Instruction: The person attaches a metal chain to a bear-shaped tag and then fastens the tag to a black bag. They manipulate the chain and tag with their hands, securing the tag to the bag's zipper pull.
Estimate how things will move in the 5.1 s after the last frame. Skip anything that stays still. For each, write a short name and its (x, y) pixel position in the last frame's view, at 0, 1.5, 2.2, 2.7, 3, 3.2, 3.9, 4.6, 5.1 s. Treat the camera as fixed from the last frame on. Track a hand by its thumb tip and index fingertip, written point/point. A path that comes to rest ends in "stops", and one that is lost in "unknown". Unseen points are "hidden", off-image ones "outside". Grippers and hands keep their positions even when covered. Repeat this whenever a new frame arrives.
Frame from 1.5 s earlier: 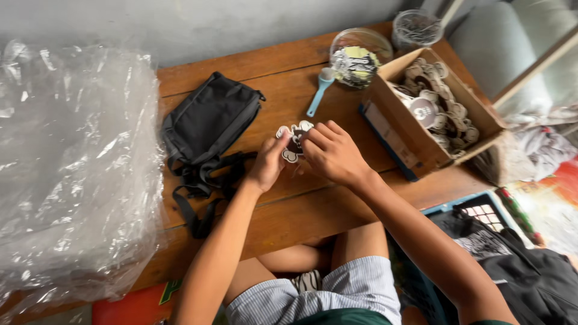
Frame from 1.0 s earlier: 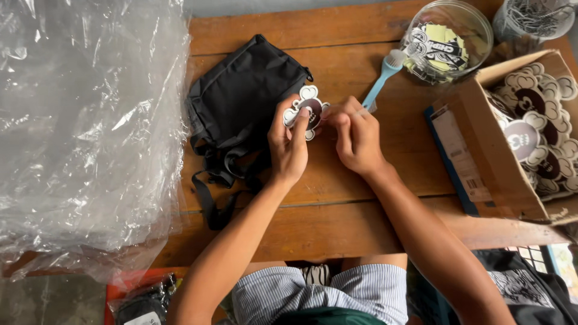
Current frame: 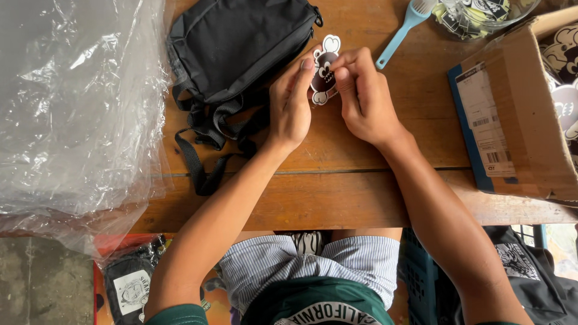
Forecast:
bear-shaped tag: (323, 70) (337, 70) (340, 64) (340, 65) (341, 66) (340, 66) (342, 63) (342, 61) (342, 56)
metal ball chain: (332, 70) (359, 68) (363, 74) (367, 83) (370, 79) (367, 83) (353, 66) (349, 66) (366, 70)
left hand: (308, 60)/(323, 45) (327, 73)/(338, 46) (335, 78)/(342, 51) (332, 78)/(348, 70) (331, 77)/(346, 65) (330, 77)/(346, 78) (336, 80)/(341, 50) (343, 76)/(343, 55) (343, 71)/(346, 50)
right hand: (339, 71)/(337, 68) (347, 60)/(349, 62) (345, 65)/(345, 67) (342, 68)/(350, 59) (344, 65)/(342, 68) (339, 68)/(340, 68) (352, 66)/(350, 69) (348, 64)/(348, 61) (350, 66)/(348, 52)

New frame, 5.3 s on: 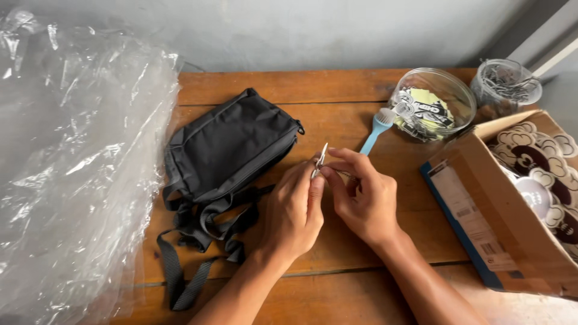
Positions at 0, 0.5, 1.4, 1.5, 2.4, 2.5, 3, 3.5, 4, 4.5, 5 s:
bear-shaped tag: (320, 162) (323, 156) (318, 162) (317, 163) (312, 167) (322, 173) (314, 176) (313, 178) (304, 179) hidden hidden
metal ball chain: (340, 171) (332, 170) (313, 163) (310, 163) (333, 158) (338, 152) (336, 153) (333, 156) (332, 153) (326, 158) (334, 159)
left hand: (321, 177)/(323, 155) (319, 171)/(324, 156) (294, 159)/(300, 160) (289, 160)/(295, 161) (339, 188)/(314, 138) (351, 200)/(333, 153) (314, 171)/(326, 160) (310, 172)/(318, 171) (308, 175)/(315, 169) (299, 165)/(307, 160) (305, 168)/(312, 163)
right hand: (331, 169)/(333, 150) (327, 168)/(326, 166) (316, 172)/(324, 162) (317, 173)/(323, 163) (334, 161)/(326, 161) (330, 159)/(322, 158) (335, 157)/(330, 157) (327, 161)/(323, 160) (331, 160)/(325, 163) (329, 165)/(333, 137) (316, 162)/(310, 170)

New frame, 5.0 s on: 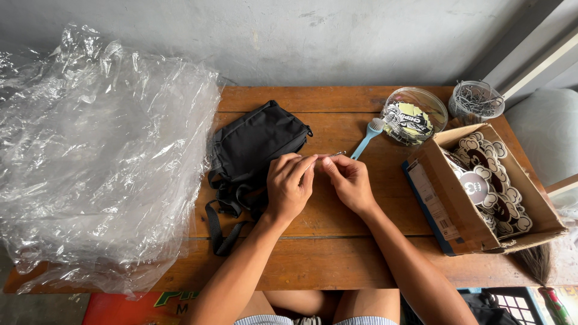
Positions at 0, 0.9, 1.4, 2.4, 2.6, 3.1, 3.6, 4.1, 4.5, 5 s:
bear-shaped tag: hidden hidden hidden (338, 178) (340, 179) (346, 203) (331, 187) (327, 186) stops
metal ball chain: (332, 155) (330, 157) (327, 157) (343, 155) (345, 154) (329, 167) (316, 168) (318, 157) (319, 156) (317, 160)
small black bag with strap: (259, 143) (259, 143) (259, 143) (260, 142) (259, 144) (253, 146) (265, 151) stops
left hand: (312, 161)/(317, 157) (315, 165)/(318, 159) (312, 167)/(316, 164) (245, 209)/(247, 166) (289, 178)/(289, 143) (302, 145)/(304, 141) (311, 153)/(312, 145) (316, 157)/(314, 153) stops
right hand: (320, 157)/(316, 164) (330, 157)/(323, 161) (332, 155)/(327, 166) (337, 155)/(337, 166) (338, 157)/(335, 163) (331, 174)/(332, 176) (320, 172)/(321, 172) (320, 163)/(320, 156) (322, 162)/(323, 160) (318, 166)/(319, 165)

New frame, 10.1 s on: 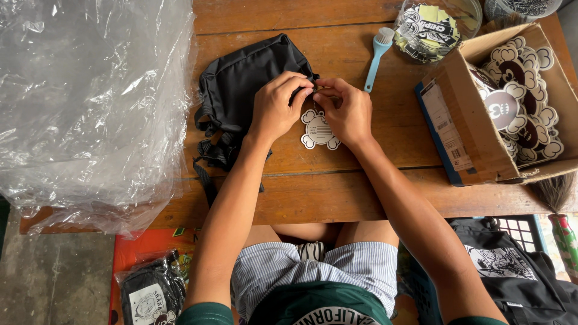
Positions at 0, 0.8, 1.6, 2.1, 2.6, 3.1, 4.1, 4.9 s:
right hand: (320, 97)/(318, 83) (320, 96)/(319, 82) (314, 95)/(317, 85) (317, 95)/(318, 88) (321, 85)/(322, 85) (317, 91)/(321, 90) stops

